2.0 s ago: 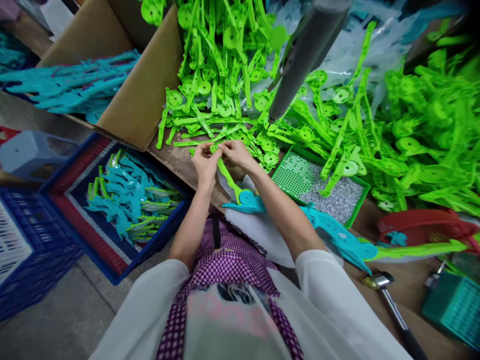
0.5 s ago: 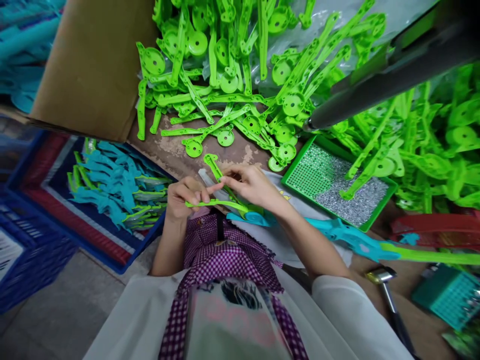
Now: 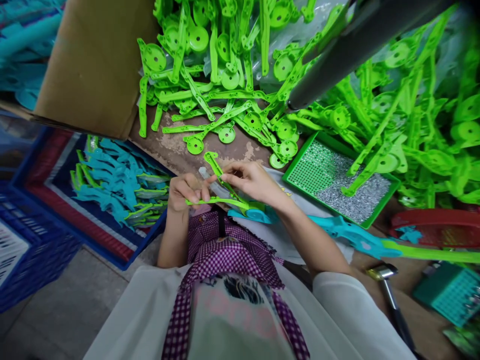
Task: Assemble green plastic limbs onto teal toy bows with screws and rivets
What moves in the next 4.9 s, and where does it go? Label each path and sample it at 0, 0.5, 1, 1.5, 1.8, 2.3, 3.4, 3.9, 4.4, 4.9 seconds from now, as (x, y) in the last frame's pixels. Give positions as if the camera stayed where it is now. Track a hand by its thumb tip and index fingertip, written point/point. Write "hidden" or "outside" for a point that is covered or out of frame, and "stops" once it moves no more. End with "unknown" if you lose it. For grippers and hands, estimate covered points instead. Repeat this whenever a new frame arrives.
left hand: (198, 204)/(189, 203) (200, 204)/(191, 197) (199, 203)/(188, 195) (198, 199)/(186, 191) (198, 197)/(186, 190) (196, 194)/(191, 188) (200, 193)/(195, 185) stops
right hand: (220, 177)/(219, 178) (219, 177)/(218, 178) (219, 177)/(218, 179) (219, 177)/(218, 178) (218, 178)/(217, 179) (225, 180)/(217, 180) (242, 193)/(237, 192) (238, 196)/(232, 195) (243, 198)/(239, 197) (242, 196)/(241, 199)

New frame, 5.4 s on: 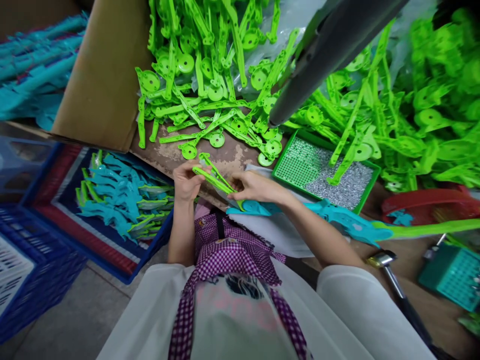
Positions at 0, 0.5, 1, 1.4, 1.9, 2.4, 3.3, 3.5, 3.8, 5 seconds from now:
teal toy bow: (317, 211) (319, 211) (331, 221) (317, 219) (313, 215) (308, 210) stops
green plastic bow limb: (213, 180) (215, 174) (213, 178) (214, 175) (223, 179) stops
gray electric screwdriver: (330, 50) (330, 50) (330, 50) (330, 50) (330, 50) (265, 83) (206, 104) (207, 106) (208, 106) (184, 115)
left hand: (205, 179)/(197, 170) (207, 168)/(195, 150) (200, 174)/(195, 162) (206, 163)/(202, 159) (212, 160)/(208, 158) (214, 158)/(206, 158) (219, 158)/(211, 159) stops
right hand: (228, 198)/(233, 192) (229, 195)/(230, 190) (228, 194)/(228, 189) (224, 194)/(223, 192) (274, 152)/(278, 132) (245, 112)/(260, 63) (199, 103)/(188, 105) (200, 107)/(191, 110) (203, 108)/(192, 106) (185, 111)/(185, 119)

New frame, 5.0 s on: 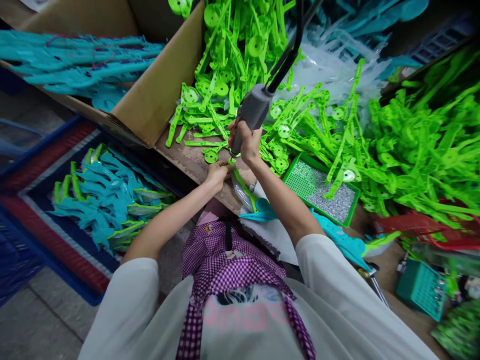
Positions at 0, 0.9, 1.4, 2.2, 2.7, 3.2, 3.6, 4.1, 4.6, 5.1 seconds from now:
teal toy bow: (311, 219) (311, 219) (311, 219) (313, 218) (308, 229) (308, 228) (308, 228) (308, 228) (308, 228) (309, 234)
green plastic bow limb: (242, 184) (235, 177) (238, 175) (238, 174) (237, 175) (237, 175) (236, 176) (236, 176) (235, 175) (239, 177)
gray electric screwdriver: (251, 115) (409, 121) outside stops
round red plastic basket: (403, 225) (403, 225) (403, 225) (403, 225) (403, 225) (400, 219) (404, 220) (392, 213) (409, 243) (383, 240)
left hand: (239, 164)/(233, 163) (230, 160)/(226, 156) (239, 163)/(233, 157) (238, 163)/(236, 154) (240, 164)/(237, 153) (240, 164)/(236, 154) (240, 164)/(236, 154) (240, 163)/(236, 154) (237, 162)/(234, 152) (246, 183)/(236, 162)
right hand: (235, 117)/(223, 125) (294, 128)/(293, 132) (380, 187)/(380, 168) (392, 249)/(399, 248) (386, 263)/(392, 265) (374, 240)/(372, 231) (403, 233)/(398, 229) (407, 230)/(398, 225) (423, 264)/(416, 262) (370, 240)/(378, 230)

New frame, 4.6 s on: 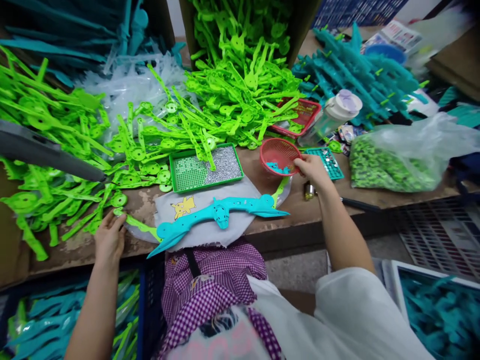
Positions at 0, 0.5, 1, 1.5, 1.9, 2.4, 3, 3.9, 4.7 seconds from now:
gray electric screwdriver: (47, 153) (47, 153) (47, 153) (59, 136) (123, 166) (130, 184) (133, 165) (187, 133) (189, 144)
round red plastic basket: (280, 158) (268, 169) stops
left hand: (128, 216)/(118, 211) (141, 228)/(127, 217) (151, 229)/(139, 218) (152, 232)/(142, 222) (154, 225)/(150, 223) (155, 224)/(152, 221) (156, 224)/(150, 224) (151, 228)/(142, 225) (149, 229)/(140, 226)
right hand: (294, 164)/(291, 166) (243, 187)/(244, 175) (190, 232)/(187, 218) (6, 178)/(4, 136) (73, 197)/(93, 200) (80, 219)/(102, 218) (89, 196)/(104, 199) (169, 164)/(144, 154) (180, 164)/(155, 170)

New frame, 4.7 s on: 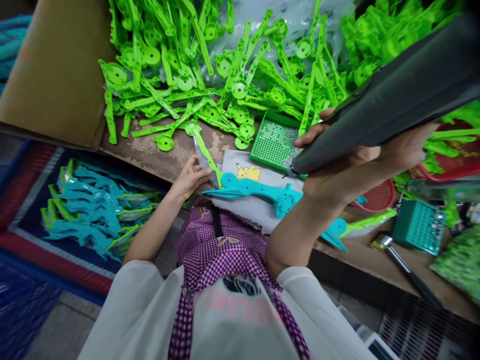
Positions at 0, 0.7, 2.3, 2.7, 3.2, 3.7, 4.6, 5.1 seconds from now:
gray electric screwdriver: (383, 105) hidden (346, 89) (405, 90) (264, 141) (244, 149) (271, 110) (266, 102)
left hand: (213, 171)/(203, 161) (195, 172)/(185, 165) (232, 200)/(231, 174) (234, 183)/(236, 172) (231, 183)/(233, 174) unknown

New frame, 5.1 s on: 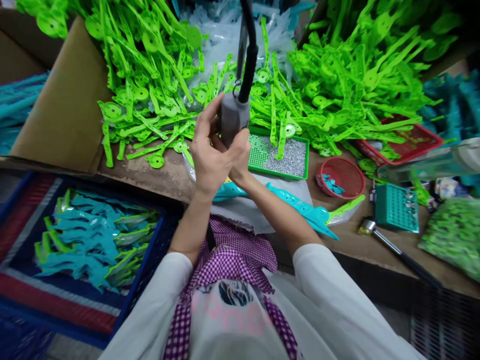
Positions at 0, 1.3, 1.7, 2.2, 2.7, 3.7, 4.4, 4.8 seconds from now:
teal toy bow: (270, 195) (270, 195) (270, 195) (270, 195) (270, 198) (267, 203) stops
green plastic bow limb: (190, 161) (190, 161) (190, 161) (190, 161) (193, 166) hidden (188, 166) (186, 177)
gray electric screwdriver: (233, 119) (251, 130) (325, 126) (234, 82) (194, 52) stops
left hand: (240, 140)/(215, 99) (221, 203)/(219, 179) (221, 202)/(218, 178) (200, 175)/(189, 164) (204, 178)/(184, 166) unknown
right hand: (210, 141)/(213, 142) (232, 141)/(223, 146) (289, 142)/(280, 146) (231, 121)/(241, 105) (232, 191)/(229, 186) (217, 194)/(211, 197) (218, 192)/(217, 193) (215, 195)/(214, 195)

